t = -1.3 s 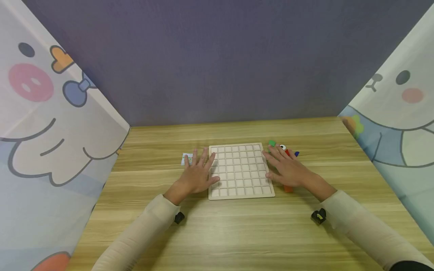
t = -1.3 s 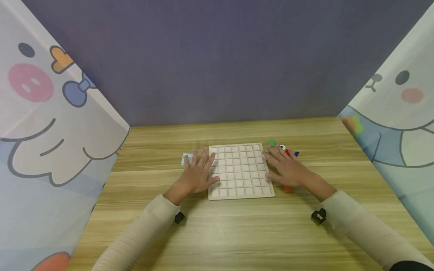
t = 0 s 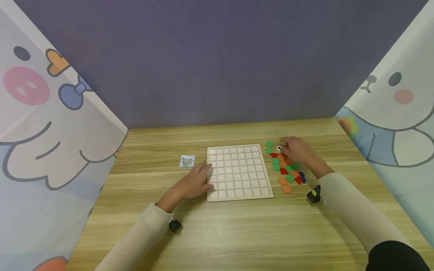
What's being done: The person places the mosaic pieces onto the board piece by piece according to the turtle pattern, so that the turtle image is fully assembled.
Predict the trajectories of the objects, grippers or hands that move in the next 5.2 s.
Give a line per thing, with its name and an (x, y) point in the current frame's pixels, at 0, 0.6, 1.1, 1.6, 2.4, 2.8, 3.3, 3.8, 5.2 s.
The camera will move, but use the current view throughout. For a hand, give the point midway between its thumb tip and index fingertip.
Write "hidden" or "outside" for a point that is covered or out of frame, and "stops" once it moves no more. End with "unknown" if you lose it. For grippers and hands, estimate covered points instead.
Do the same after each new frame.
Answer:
white eye tile: (279, 148) (279, 148) (280, 147) (278, 144) (251, 141) (232, 147) (220, 152) (215, 154) (212, 157)
right hand: (282, 145) (281, 149) (282, 148) (281, 144) (253, 141) (234, 146) (220, 151) (215, 152) (212, 158)

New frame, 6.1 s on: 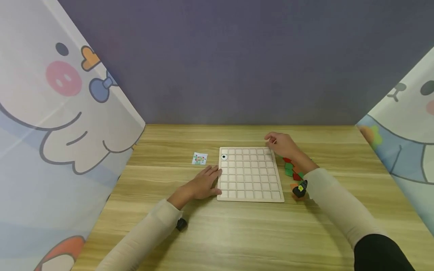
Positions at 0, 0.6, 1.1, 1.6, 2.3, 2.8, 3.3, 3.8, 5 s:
green square tile: (283, 148) (283, 148) (283, 148) (283, 147) (284, 149) (280, 147) (271, 146) (256, 152) (228, 164)
right hand: (267, 141) (285, 145) (286, 148) (287, 148) (288, 148) (283, 145) (273, 146) (258, 150) (227, 163)

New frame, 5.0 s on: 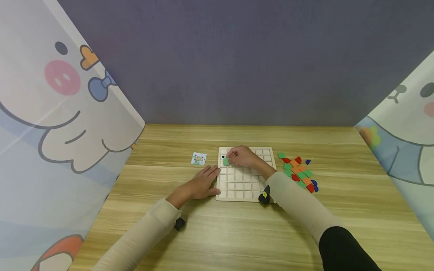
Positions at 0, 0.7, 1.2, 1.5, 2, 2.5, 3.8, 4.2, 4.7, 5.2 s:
red quarter-circle tile: (286, 160) (286, 160) (286, 160) (286, 160) (286, 160) (286, 160) (287, 160) (287, 160) (287, 157) (278, 156)
right hand: (226, 161) (223, 163) (232, 157) (242, 154) (263, 152) (283, 156) (290, 163) (290, 163) (289, 160) (280, 155)

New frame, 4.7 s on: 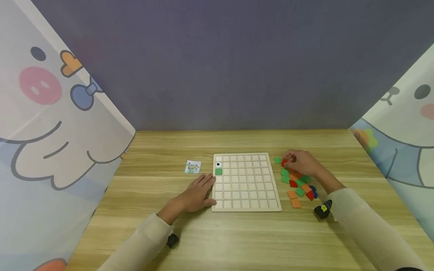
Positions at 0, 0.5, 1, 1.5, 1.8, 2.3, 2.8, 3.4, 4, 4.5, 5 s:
red quarter-circle tile: (284, 162) (275, 162) (262, 159) (250, 160) (243, 161) (233, 160) (228, 163) stops
right hand: (286, 165) (277, 161) (263, 158) (251, 159) (243, 160) (231, 159) (225, 162) (223, 164) (231, 160) (252, 153) (272, 152)

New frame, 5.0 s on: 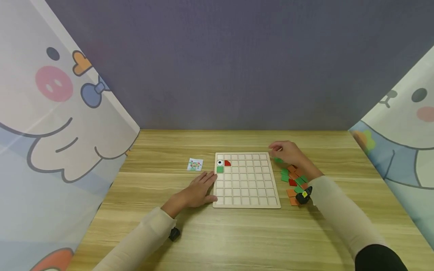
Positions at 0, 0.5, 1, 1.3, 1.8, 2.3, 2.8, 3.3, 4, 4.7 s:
green square tile: (278, 160) (278, 160) (278, 160) (278, 160) (280, 159) (279, 159) (272, 157) (262, 158) (246, 160) (233, 166)
right hand: (271, 151) (279, 158) (281, 160) (281, 161) (283, 161) (282, 160) (275, 157) (265, 157) (248, 159) (234, 166)

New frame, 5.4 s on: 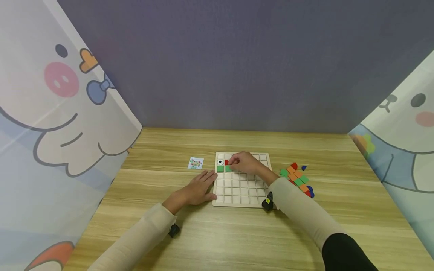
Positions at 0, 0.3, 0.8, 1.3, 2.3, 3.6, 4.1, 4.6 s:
right hand: (228, 169) (228, 169) (229, 168) (240, 165) (271, 167) (286, 174) (287, 175) (283, 170)

